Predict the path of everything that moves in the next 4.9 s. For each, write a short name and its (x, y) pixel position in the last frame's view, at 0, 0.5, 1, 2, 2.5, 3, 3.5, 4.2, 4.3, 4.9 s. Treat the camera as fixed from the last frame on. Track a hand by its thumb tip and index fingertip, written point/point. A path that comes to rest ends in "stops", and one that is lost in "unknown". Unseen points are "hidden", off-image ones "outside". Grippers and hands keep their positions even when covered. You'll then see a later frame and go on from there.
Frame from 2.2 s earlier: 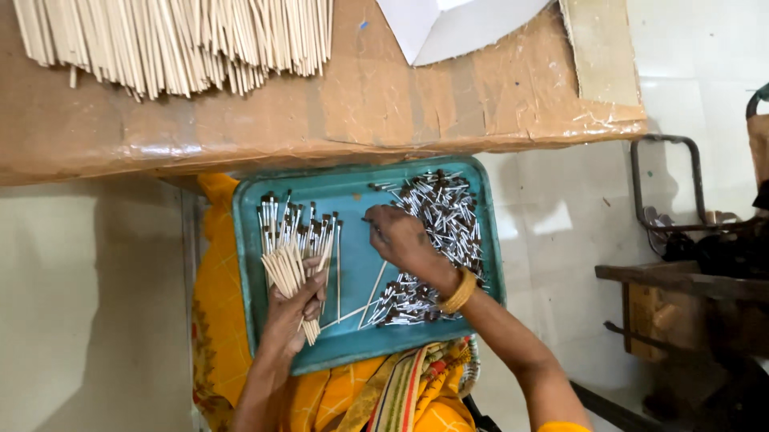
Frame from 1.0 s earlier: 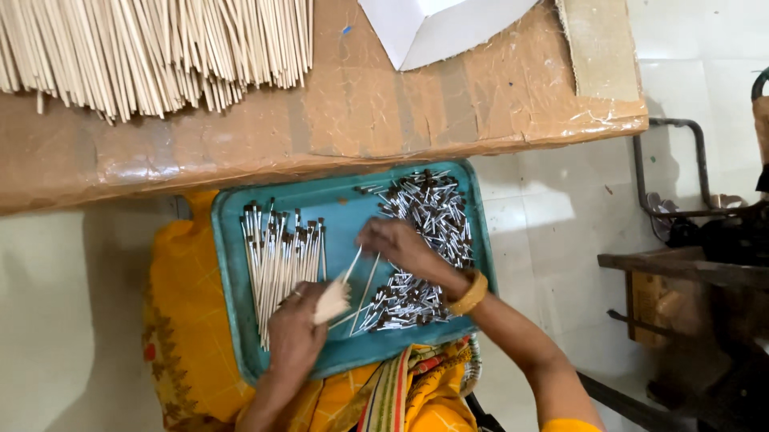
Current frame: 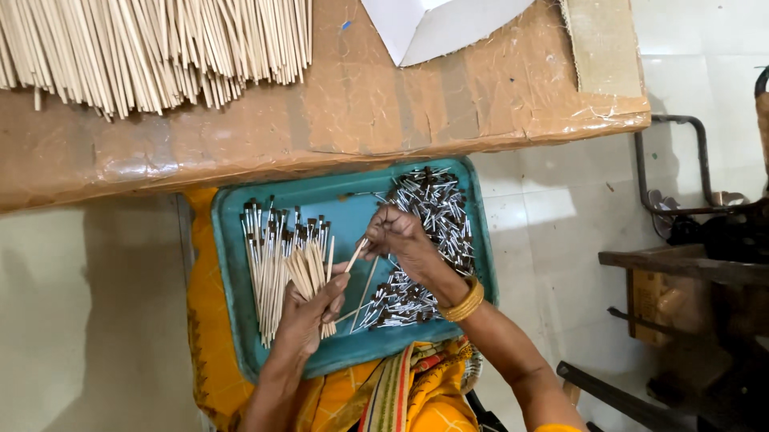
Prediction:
bundle of plain wooden sticks: (312, 286) (313, 289) (288, 286) (299, 296) (306, 289) (324, 292) (299, 301) (318, 291) (318, 288) (344, 296)
left hand: (341, 281)/(345, 268) (342, 286)/(346, 277) (301, 295)/(293, 272) (309, 304)/(305, 286) (329, 284)/(335, 269) (345, 291)/(345, 279) (311, 314)/(312, 300) (341, 290)/(346, 282) (342, 294)/(346, 286) (336, 313)/(342, 290)
right hand: (374, 228)/(373, 232) (372, 236)/(375, 239) (362, 210)/(353, 201) (374, 211)/(370, 199) (366, 219)/(367, 219) (363, 248)/(364, 251) (370, 210)/(366, 198) (367, 243)/(367, 246) (362, 250)/(363, 253) (391, 211)/(384, 200)

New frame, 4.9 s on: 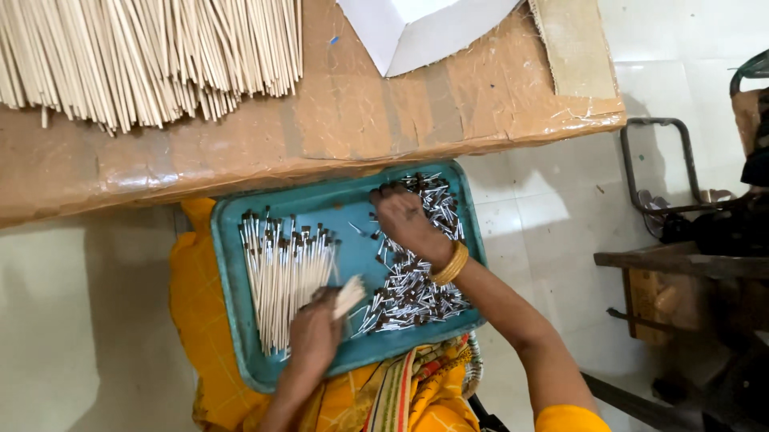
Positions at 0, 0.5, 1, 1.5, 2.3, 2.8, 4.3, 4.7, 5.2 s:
bundle of plain wooden sticks: (344, 299) (309, 302) (331, 300) (292, 304) (307, 295) (301, 304) (340, 299) (306, 305) (300, 313)
left hand: (335, 316)/(341, 293) (332, 293)/(329, 297) (341, 297)/(340, 282) (306, 306)/(305, 297) (332, 294)/(336, 282) (314, 311)/(317, 302) (341, 306)/(341, 286) (318, 311)/(319, 286) (329, 293)/(332, 278)
right hand: (386, 214)/(379, 203) (366, 235)/(364, 238) (357, 245)/(360, 249) (337, 233)/(329, 225) (352, 246)/(356, 250) (388, 236)/(379, 215) (363, 252)/(365, 256) (373, 231)/(386, 225) (379, 231)/(388, 233)

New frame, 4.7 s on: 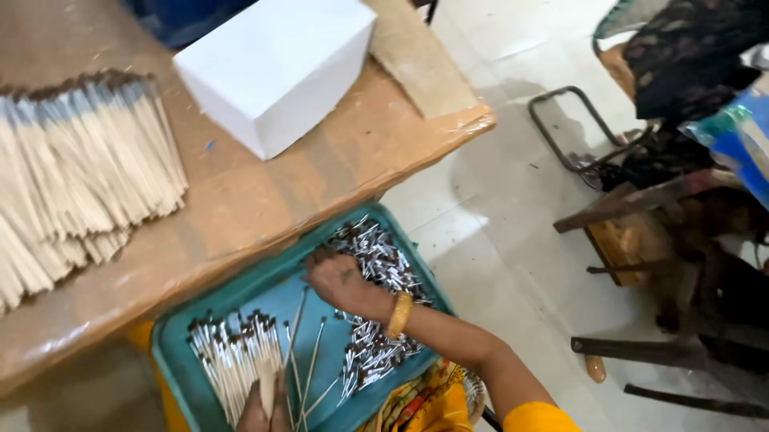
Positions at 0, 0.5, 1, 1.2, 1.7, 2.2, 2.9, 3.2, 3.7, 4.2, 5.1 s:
bundle of plain wooden sticks: (268, 384) (262, 395) (256, 408) (267, 388) (267, 383) (237, 394) (255, 387) (260, 382) (287, 371) (284, 383) outside
left hand: (283, 383)/(275, 359) (288, 361)/(287, 344) (273, 394)/(277, 388) (282, 373)/(285, 355) (287, 367)/(294, 352) (241, 402)/(230, 376) (273, 367)/(276, 358) (274, 365)/(280, 348) (284, 376)/(276, 350) (283, 401)/(273, 372) outside
right hand: (301, 285)/(312, 274) (309, 282)/(318, 280) (299, 276)/(296, 270) (292, 296)/(292, 295) (296, 308)/(302, 308) (269, 362)/(252, 349) (280, 297)/(281, 295) (291, 297)/(293, 300) (289, 318)/(296, 320) (287, 318)/(295, 319) (246, 377)/(252, 354)

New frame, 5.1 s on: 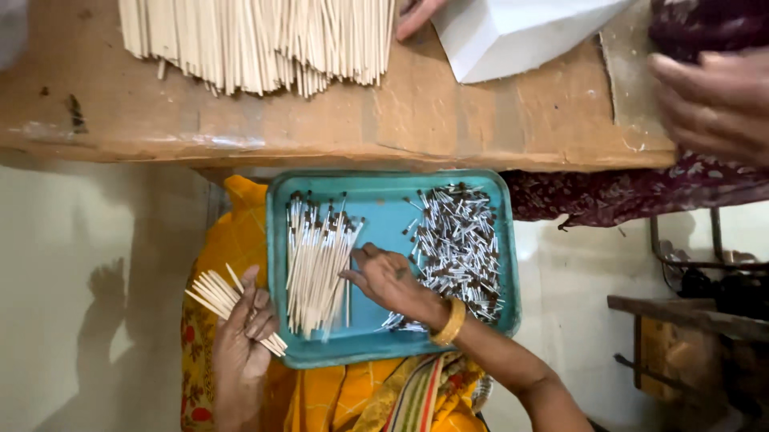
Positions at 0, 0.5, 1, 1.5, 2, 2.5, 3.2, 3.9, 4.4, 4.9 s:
bundle of plain wooden sticks: (234, 312) (225, 317) (223, 319) (227, 309) (226, 306) (222, 303) (229, 300) (243, 291) (327, 285) (333, 289)
bunch of assembled paintbrushes: (316, 266) (285, 283) (289, 284) (349, 244) (467, 56) outside outside outside (309, 3) (309, 3)
left hand: (247, 292)/(258, 274) (239, 299)/(244, 276) (237, 301)/(240, 277) (246, 295)/(250, 273) (245, 290)/(246, 268) (244, 288)/(243, 268) (247, 286)/(249, 265) (266, 287)/(265, 263) (342, 277)/(349, 270) (350, 283)/(350, 269)
right hand: (345, 278)/(355, 263) (264, 272)/(272, 273) (265, 284)/(259, 274) (319, 269)/(321, 255) (461, 25)/(452, 14) outside outside (294, 42)/outside (424, 226)/(420, 215) (428, 229)/(429, 220)

